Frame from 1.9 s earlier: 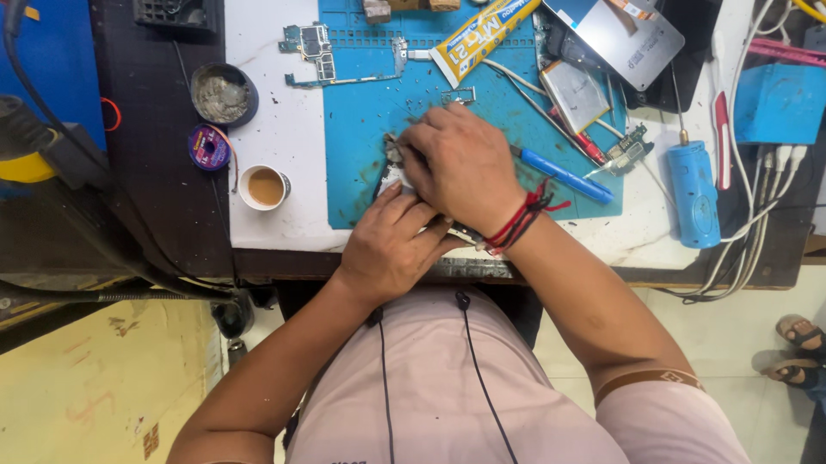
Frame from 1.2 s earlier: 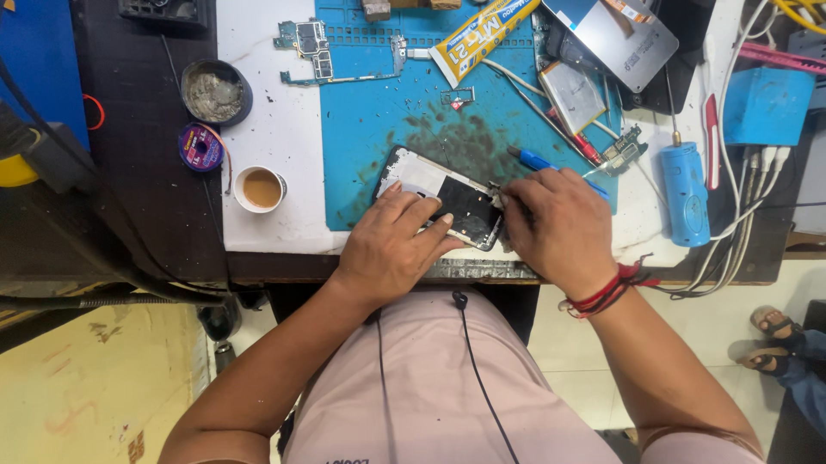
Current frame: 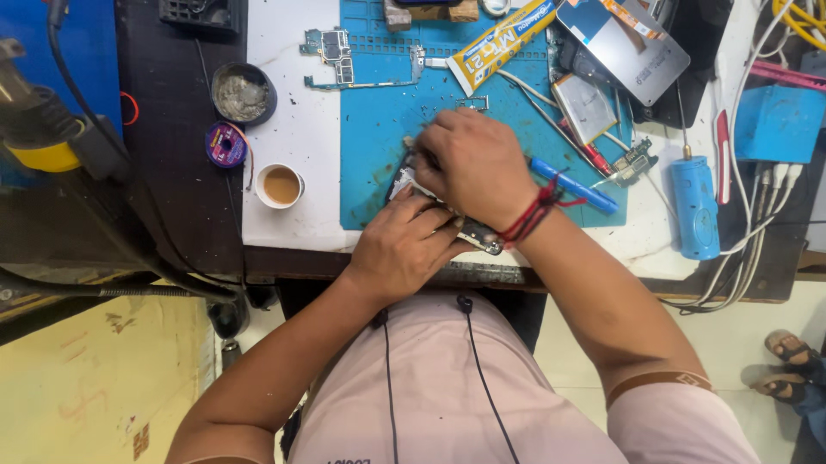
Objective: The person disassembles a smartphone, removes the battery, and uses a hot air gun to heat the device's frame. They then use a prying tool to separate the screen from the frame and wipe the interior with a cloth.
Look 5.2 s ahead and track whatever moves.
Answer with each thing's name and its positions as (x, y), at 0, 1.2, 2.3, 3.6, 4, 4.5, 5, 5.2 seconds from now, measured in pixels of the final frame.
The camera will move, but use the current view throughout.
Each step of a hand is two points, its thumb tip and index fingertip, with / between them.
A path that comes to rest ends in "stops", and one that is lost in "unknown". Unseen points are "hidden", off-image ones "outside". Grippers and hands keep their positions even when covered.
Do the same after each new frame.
black and silver phone frame: (445, 210) (454, 204) (454, 202) (474, 182) (445, 167) (452, 182) (459, 189) (460, 190)
dirty grey cloth: (412, 150) (501, 207) (523, 262) (755, 116) (654, 181) stops
blue rotary tool with metal rod: (694, 206) (694, 206) (694, 206) (686, 190) (688, 228) (502, 273) (493, 276) (492, 276)
left hand: (469, 248)/(459, 220) (472, 253)/(461, 223) (471, 248)/(460, 221) (493, 200)/(468, 163) (394, 133)/(445, 114) (368, 137)/(461, 118) (380, 146)/(465, 125) (379, 148)/(464, 125)
right hand: (422, 164)/(432, 155) (502, 210)/(515, 204) (542, 229)/(541, 229) (664, 193)/(714, 170) (698, 209)/(682, 193) (482, 290)/(505, 254) (468, 289)/(493, 254) (468, 289)/(494, 253)

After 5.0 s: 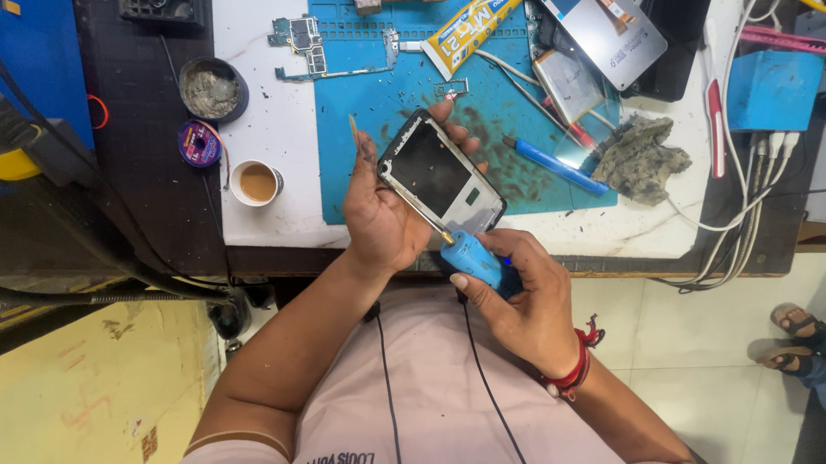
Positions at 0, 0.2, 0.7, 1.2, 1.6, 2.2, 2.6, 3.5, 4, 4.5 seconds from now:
black and silver phone frame: (441, 177) (442, 177) (432, 161) (415, 149) (406, 144) (402, 141) (417, 152) (461, 163) (465, 167) (470, 156)
blue rotary tool with metal rod: (480, 264) (480, 265) (475, 279) (466, 296) (460, 305) (456, 326) (456, 323) (691, 148) stops
blue-handled craft knife: (559, 168) (559, 168) (559, 168) (559, 168) (559, 168) (559, 168) (559, 168) (546, 160) (514, 171) (415, 185)
left hand: (357, 137)/(444, 110) (356, 138)/(444, 110) (350, 149)/(414, 99) (346, 176)/(379, 95) (347, 181)/(367, 92) (351, 193)/(358, 94) (371, 210)/(378, 112) (374, 119)/(422, 118) (387, 154)/(397, 108) (415, 214)/(395, 166)
right hand: (457, 279)/(480, 242) (457, 278)/(481, 241) (458, 298)/(476, 256) (452, 318)/(456, 278) (449, 326)/(447, 287) (448, 330)/(436, 300) (452, 313)/(436, 291) (560, 169)/(565, 150) (518, 180)/(511, 156) (418, 189)/(413, 174)

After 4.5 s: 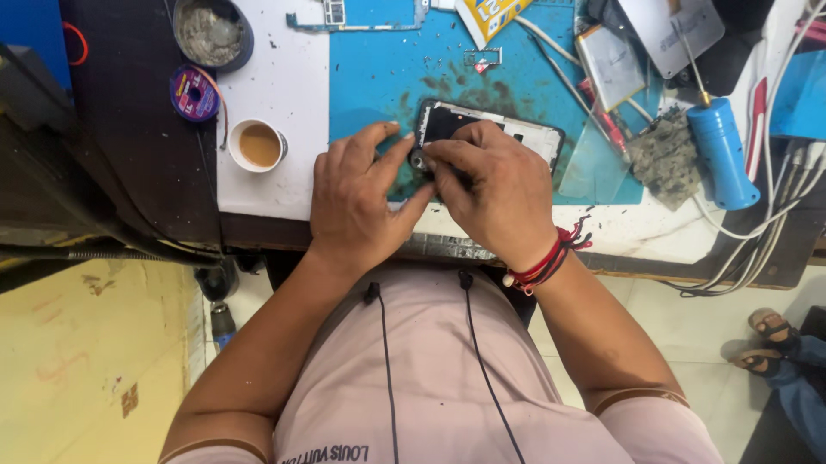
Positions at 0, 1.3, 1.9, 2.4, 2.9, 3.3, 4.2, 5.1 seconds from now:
blue-handled craft knife: (432, 161) (535, 159) (557, 177) (559, 175) hidden hidden (545, 171) (551, 190)
paper cup of tea: (258, 146) (257, 142) (518, 389) hidden hidden hidden hidden hidden
left hand: (426, 192)/(410, 138) (302, 155)/(228, 122) (501, 387)/(489, 314) outside outside/(779, 400) (392, 410)/(359, 361) unknown
right hand: (433, 166)/(430, 149) (515, 148)/(522, 132) (545, 165)/(557, 154) (541, 158)/(554, 146) (535, 77)/(560, 62) (565, 143)/(580, 131) (536, 164)/(546, 148) (449, 165)/(437, 144)

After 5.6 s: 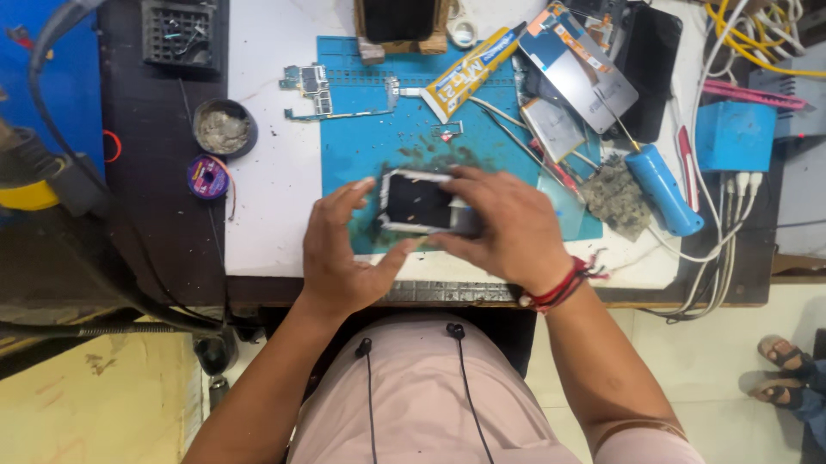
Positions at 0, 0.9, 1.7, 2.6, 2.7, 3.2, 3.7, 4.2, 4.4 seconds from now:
black and silver phone frame: (432, 205) (438, 211) (346, 108) (325, 119) stops
blue-handled craft knife: (525, 221) (535, 192) stops
black smartphone: (648, 71) (648, 71) (711, 51) (429, 270) (429, 272) (435, 285) (438, 291) (440, 295) (440, 298)
black phone back cover: hidden hidden hidden (431, 271) (431, 273) (437, 289) (440, 294) (442, 298) (442, 301)
left hand: (413, 241)/(367, 184) (416, 234)/(383, 181) (376, 149)/(317, 72) (377, 224)/(448, 216) (382, 237)/(448, 223) (390, 269)/(469, 248) (398, 268)/(472, 255) (405, 269)/(471, 261) (404, 270)/(471, 271)
right hand: (436, 238)/(452, 181) (680, 65)/(692, 50) (724, 47)/(748, 32) (468, 238)/(471, 223) (469, 242)/(471, 226) (467, 263)/(485, 248) (473, 272)/(492, 259) (473, 273)/(499, 264) (475, 276)/(498, 274)

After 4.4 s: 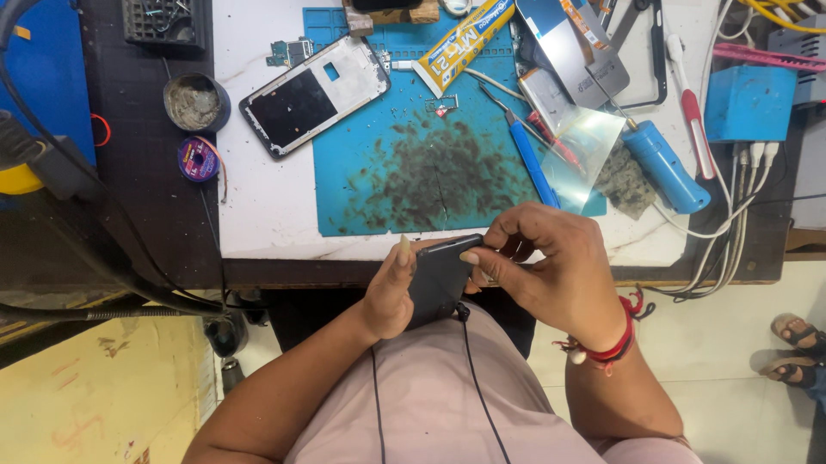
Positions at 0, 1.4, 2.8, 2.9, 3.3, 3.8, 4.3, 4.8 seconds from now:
black smartphone: (439, 278) (443, 280) (448, 253) (450, 259) (462, 245) (409, 206) (386, 238) (392, 255)
black phone back cover: (439, 281) (446, 284) (450, 320) (449, 300) (478, 268) (442, 199) (438, 206) (462, 200)
left hand: (400, 250)/(470, 250) (411, 242)/(456, 238) (406, 199)/(484, 215) (413, 205)/(488, 217) (446, 250)/(495, 252) (443, 243)/(436, 188) (450, 262)/(407, 195) (454, 278)/(438, 218)
right hand: (471, 256)/(495, 253) (457, 264)/(485, 249) (484, 322)/(473, 306) (475, 294)/(476, 279) (497, 241)/(516, 209) (445, 276)/(466, 229) (458, 258)/(455, 236) (480, 249)/(479, 238)

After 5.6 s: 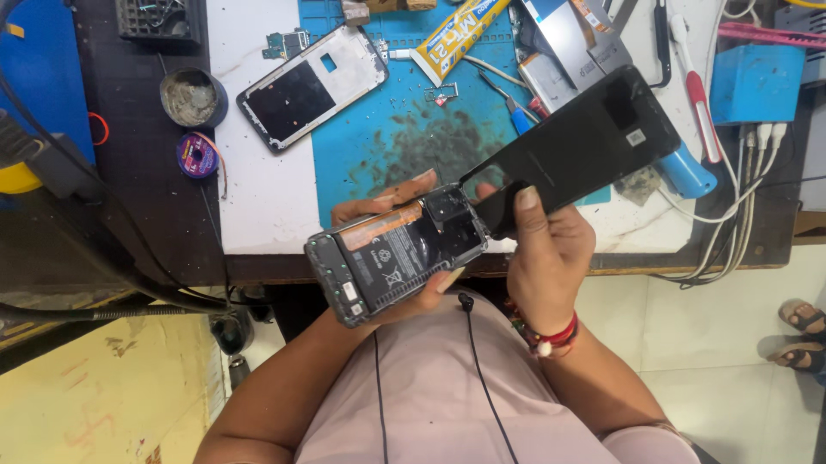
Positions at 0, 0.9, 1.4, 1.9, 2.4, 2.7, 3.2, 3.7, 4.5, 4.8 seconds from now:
dirty grey cloth: (638, 187) (638, 187) (636, 166) (636, 153) stops
blue rotary tool with metal rod: (684, 168) (684, 168) (684, 168) (684, 168) (720, 173) (705, 220) (542, 224) (526, 225) (497, 223) (473, 229)
black smartphone: (396, 253) (431, 198) (431, 183) (429, 183) (429, 181) (433, 182) stops
black phone back cover: (572, 151) (634, 48) stops
clear plastic film: (584, 142) (584, 142) (599, 115) (612, 122) hidden hidden hidden hidden hidden hidden
left hand: (459, 280)/(443, 211) (435, 207)/(425, 165) (445, 213)/(433, 158) (446, 226)/(414, 148) (441, 222)/(411, 141) (447, 222)/(411, 142) (446, 224)/(415, 149) (449, 226)/(415, 150) stops
right hand: (525, 196)/(505, 189) (614, 126)/(624, 113) (553, 142)/(570, 122) (612, 138)/(619, 126) (688, 187)/(735, 169) (684, 218)/(709, 200) (523, 232)/(550, 205) (513, 236)/(541, 211) (493, 241)/(516, 213) (476, 251)/(498, 217)

